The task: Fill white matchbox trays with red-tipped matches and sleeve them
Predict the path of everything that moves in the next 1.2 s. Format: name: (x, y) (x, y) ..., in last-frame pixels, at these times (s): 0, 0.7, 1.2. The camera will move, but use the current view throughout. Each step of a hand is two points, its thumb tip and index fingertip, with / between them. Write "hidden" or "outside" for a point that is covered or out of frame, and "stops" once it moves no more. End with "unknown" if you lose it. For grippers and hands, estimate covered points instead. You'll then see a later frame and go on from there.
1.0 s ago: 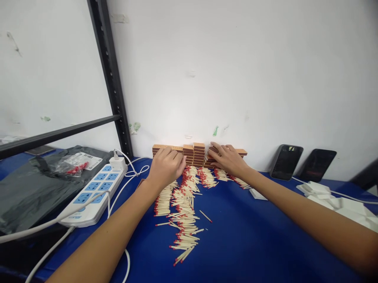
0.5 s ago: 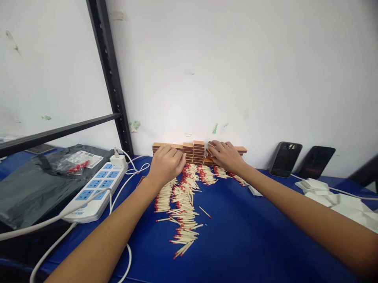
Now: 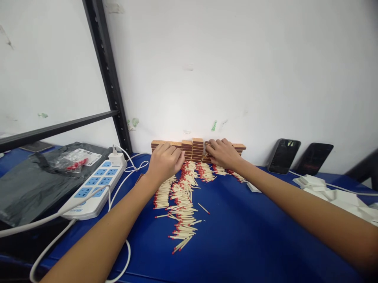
small stack of brown matchbox sleeves: (207, 149) (157, 165) (154, 167)
white matchbox tray: hidden (140, 138) (152, 142)
left hand: (183, 151)/(179, 158) (146, 125)/(144, 136) (155, 134)/(152, 143)
right hand: (212, 154)/(208, 148) (152, 174)/(158, 164) (151, 157)/(155, 155)

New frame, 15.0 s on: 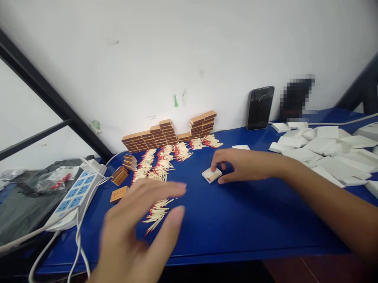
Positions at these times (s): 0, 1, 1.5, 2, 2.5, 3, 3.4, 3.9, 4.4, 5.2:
white matchbox tray: (211, 175) (192, 172) (192, 174) (191, 172) (190, 172) (191, 172) (192, 173) (195, 177) stops
red-tipped match: hidden (215, 151) (198, 169) (208, 165) (208, 167) (211, 169) (209, 170) (197, 180) hidden hidden
left hand: (186, 210)/(186, 188) (190, 178)/(187, 171) (191, 179)/(187, 172) (190, 180)/(186, 171) (189, 179)/(185, 170) (189, 180)/(186, 171) (190, 180)/(187, 171) (195, 184)/(191, 175) stops
right hand: (218, 181)/(214, 174) (218, 149)/(221, 152) (203, 165)/(205, 169) (210, 162)/(214, 165) (211, 164)/(215, 167) (215, 166)/(219, 169) (211, 167)/(219, 171) (200, 175)/(202, 178) (221, 150)/(220, 147) (218, 151)/(222, 154)

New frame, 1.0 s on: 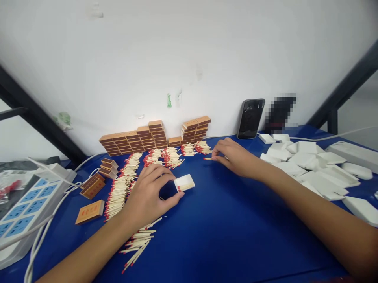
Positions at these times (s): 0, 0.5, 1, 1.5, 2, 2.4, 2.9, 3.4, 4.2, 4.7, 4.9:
white matchbox tray: (184, 183) (185, 186) (184, 183) (183, 183) (184, 183) (185, 184) (188, 190) (189, 189) stops
red-tipped match: (209, 159) (191, 180) (200, 174) (201, 177) (204, 180) (202, 181) (189, 193) hidden hidden hidden hidden
red-tipped match: hidden hidden hidden hidden hidden hidden hidden hidden (211, 160) (210, 164) (203, 168)
left hand: (182, 191)/(178, 183) (183, 192)/(179, 183) (181, 193)/(178, 182) (181, 191)/(177, 181) (181, 192)/(177, 182) (182, 193)/(178, 182) (187, 199)/(183, 187) (186, 198)/(182, 187) (189, 200)/(185, 189) stops
right hand: (212, 157)/(214, 161) (197, 175)/(199, 179) (204, 171)/(207, 175) (204, 174)/(208, 177) (208, 177)/(213, 179) (205, 178)/(212, 182) (194, 187)/(195, 190) (214, 158)/(213, 155) (211, 160)/(214, 162) (209, 162)/(214, 164) (202, 168)/(207, 171)

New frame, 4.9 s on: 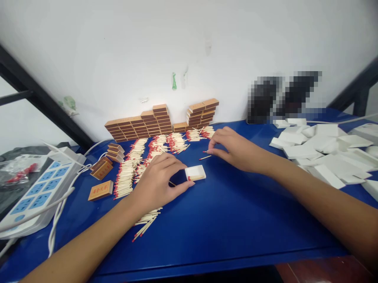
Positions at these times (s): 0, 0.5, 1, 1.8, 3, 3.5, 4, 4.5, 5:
white matchbox tray: (196, 173) (195, 175) (193, 173) (195, 175) (200, 185) stops
left hand: (193, 182)/(189, 172) (193, 183)/(189, 172) (191, 181)/(187, 171) (192, 183)/(188, 172) (196, 194)/(193, 180) unknown
right hand: (207, 152)/(211, 155) (206, 159)/(210, 162) (208, 160)/(212, 164) (212, 151)/(214, 153) (211, 162)/(211, 158) stops

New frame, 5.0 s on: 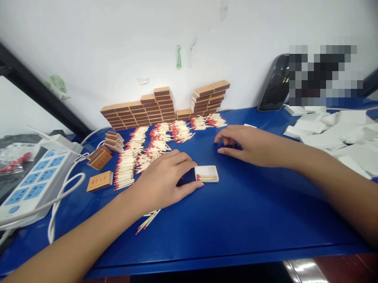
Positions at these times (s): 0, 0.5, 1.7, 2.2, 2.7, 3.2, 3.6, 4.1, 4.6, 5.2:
white matchbox tray: (207, 174) (207, 174) (207, 174) (207, 171) (209, 170) (208, 169) (200, 161) (199, 161) (198, 163) (198, 165)
red-tipped match: hidden hidden (226, 130) (226, 130) (226, 130) (226, 130) (221, 133) (212, 141) (197, 154) hidden
left hand: (202, 183)/(200, 169) (201, 183)/(197, 170) (211, 193)/(206, 172) (204, 180)/(199, 169) (206, 180)/(201, 168) (205, 179)/(200, 167) (198, 171)/(194, 162) (197, 170)/(192, 162) (197, 171)/(191, 162) (196, 174)/(192, 164)
right hand: (219, 150)/(218, 146) (220, 152)/(218, 147) (219, 157)/(213, 146) (214, 146)/(216, 152) (225, 134)/(222, 130) (221, 129)/(221, 130) (220, 131)/(224, 136) (211, 142)/(212, 145) (200, 154)/(201, 158) (201, 160)/(200, 164)

